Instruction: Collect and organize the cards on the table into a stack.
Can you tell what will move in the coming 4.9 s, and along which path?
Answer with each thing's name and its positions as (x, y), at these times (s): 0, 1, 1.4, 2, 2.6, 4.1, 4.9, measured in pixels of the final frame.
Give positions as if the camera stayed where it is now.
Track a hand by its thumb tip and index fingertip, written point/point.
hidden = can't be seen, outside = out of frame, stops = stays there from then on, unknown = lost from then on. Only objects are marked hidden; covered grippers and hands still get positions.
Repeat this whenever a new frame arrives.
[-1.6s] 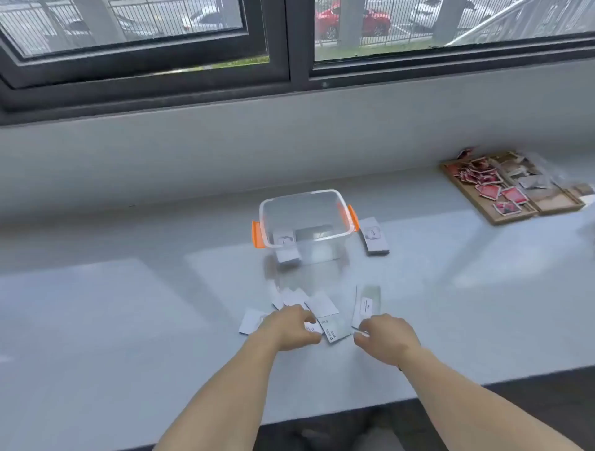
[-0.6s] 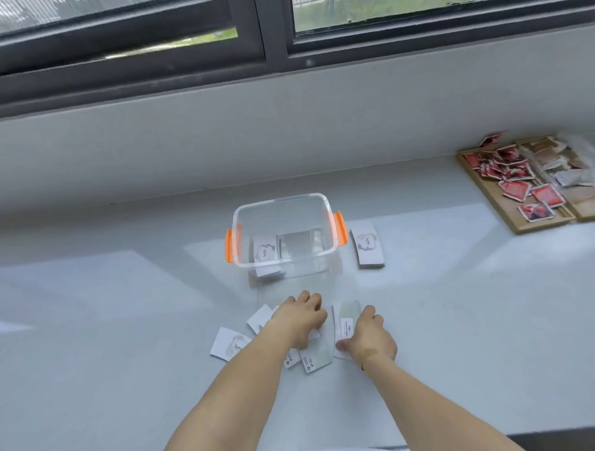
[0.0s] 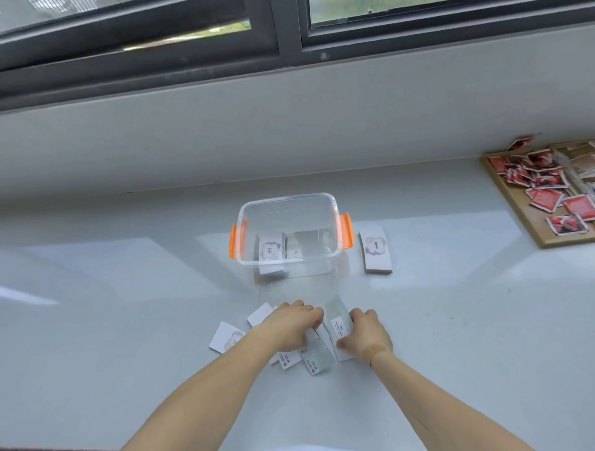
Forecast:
gathered stack of white cards: (339, 327) (351, 324) (348, 327) stops
white printed card: (287, 356) (287, 356) (287, 356) (288, 342) (300, 303) hidden hidden
white card with emblem: (261, 316) (261, 316) (261, 316) (261, 316) (261, 316) (277, 338) (280, 328)
left hand: (300, 333)/(312, 325) (345, 326)/(339, 319) (339, 342)/(338, 319) (276, 345)/(288, 319) (282, 300)/(285, 298) (264, 341)/(287, 314) (266, 313)/(275, 311)
right hand: (344, 341)/(350, 326) (368, 329)/(365, 328) (361, 337)/(359, 331) (358, 342)/(355, 324) (350, 340)/(354, 307) (357, 342)/(356, 322) (354, 343)/(354, 316)

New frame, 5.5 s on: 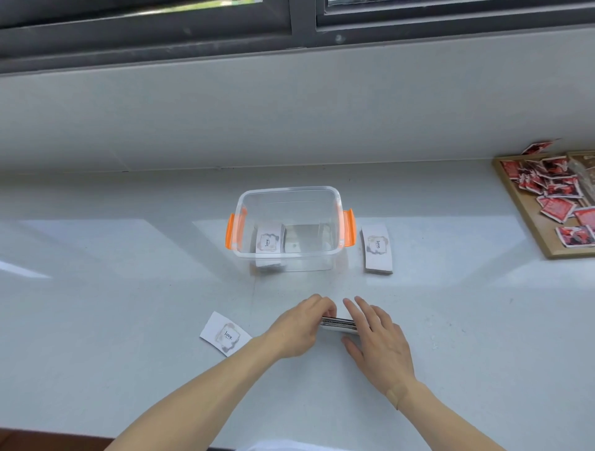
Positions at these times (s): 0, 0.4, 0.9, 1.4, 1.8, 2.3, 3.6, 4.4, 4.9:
gathered stack of white cards: (339, 325) (342, 326) (339, 325) (339, 325) (340, 327) (339, 323) (341, 316) (346, 319) (373, 289)
white card with emblem: (226, 335) (226, 335) (241, 351) (229, 341) (263, 312) hidden hidden hidden hidden
left hand: (310, 320)/(331, 315) (323, 341)/(342, 320) (249, 338)/(269, 309) (223, 341)/(234, 320) (248, 303)/(258, 298) (304, 319)/(331, 311) (326, 326)/(339, 296) (341, 322)/(337, 290) (362, 290)/(363, 287)
right hand: (346, 344)/(349, 303) (351, 340)/(354, 326) (352, 339)/(352, 327) (349, 341)/(350, 316) (348, 344)/(349, 311) (346, 346)/(349, 307) (333, 325)/(337, 318) (341, 328)/(340, 314) (382, 290)/(384, 279)

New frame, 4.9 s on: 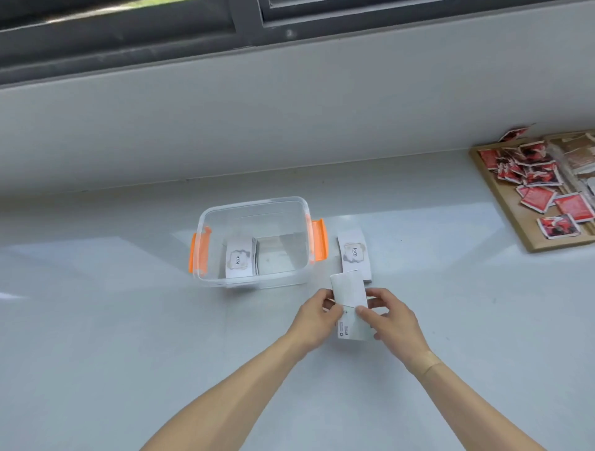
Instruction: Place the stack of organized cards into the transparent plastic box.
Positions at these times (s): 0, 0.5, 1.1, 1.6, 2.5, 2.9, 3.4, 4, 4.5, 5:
gathered stack of white cards: (350, 304) (354, 253) (353, 248) (356, 265) (298, 362) (301, 362) (293, 359) (295, 359) (299, 359) (301, 358)
left hand: (338, 305)/(340, 301) (351, 264)/(350, 251) (349, 256)/(349, 252) (351, 287)/(353, 263) (286, 367)/(289, 349) (283, 370)/(291, 348) (246, 372)/(243, 331) (273, 327)/(280, 310) (273, 322)/(284, 309) (300, 373)/(302, 343)
right hand: (359, 306)/(360, 293) (363, 257)/(365, 249) (357, 251)/(376, 241) (352, 276)/(367, 262) (321, 364)/(303, 349) (321, 388)/(313, 365) (307, 377)/(310, 360) (311, 378)/(310, 359) (315, 377)/(313, 363) (309, 386)/(314, 362)

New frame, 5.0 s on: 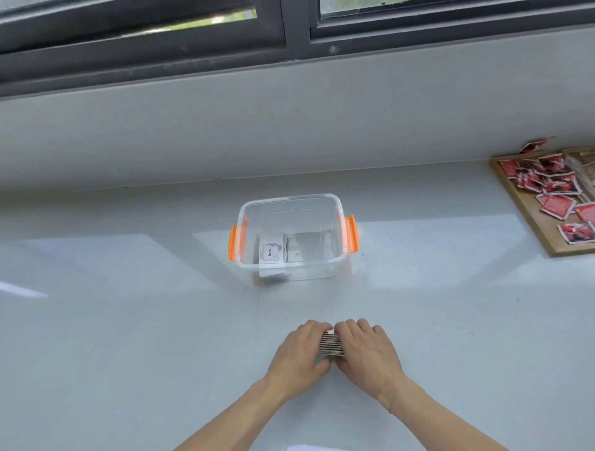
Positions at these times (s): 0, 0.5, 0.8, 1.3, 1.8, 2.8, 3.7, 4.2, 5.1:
gathered stack of white cards: (331, 344) (350, 345) (349, 344) (344, 344) (331, 329) (338, 330) (328, 327) (306, 299) (302, 240)
left hand: (330, 357)/(332, 330) (331, 354)/(331, 335) (330, 353)/(331, 334) (329, 352)/(329, 332) (326, 341)/(322, 316) (345, 365)/(335, 312) (320, 348)/(317, 316) (294, 304)/(290, 283) (304, 236)/(294, 239)
right hand: (339, 371)/(343, 348) (403, 370)/(437, 320) (370, 381)/(386, 325) (351, 378)/(356, 319) (338, 347)/(336, 327) (327, 341)/(329, 318) (330, 347)/(331, 323) (320, 288)/(323, 256) (304, 247)/(320, 197)

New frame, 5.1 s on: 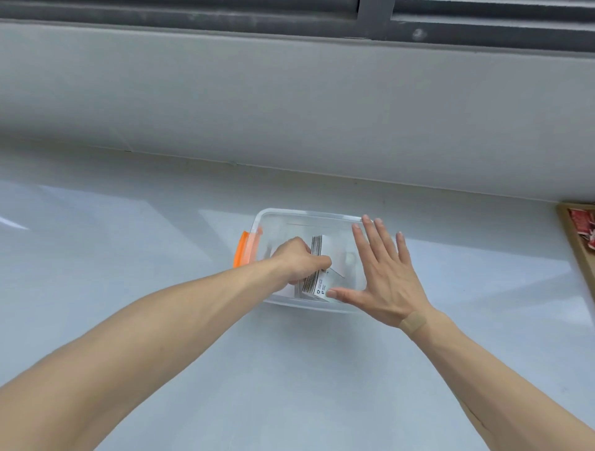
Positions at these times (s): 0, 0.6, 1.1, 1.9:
gathered stack of white cards: (324, 268) (341, 269) (342, 268) (339, 275)
left hand: (327, 263)/(315, 265) (329, 271)/(323, 277) (331, 275)/(325, 278) (342, 275)/(322, 279)
right hand: (328, 287)/(357, 223) (327, 285)/(354, 224) (328, 282)/(356, 223) (335, 275)/(358, 224)

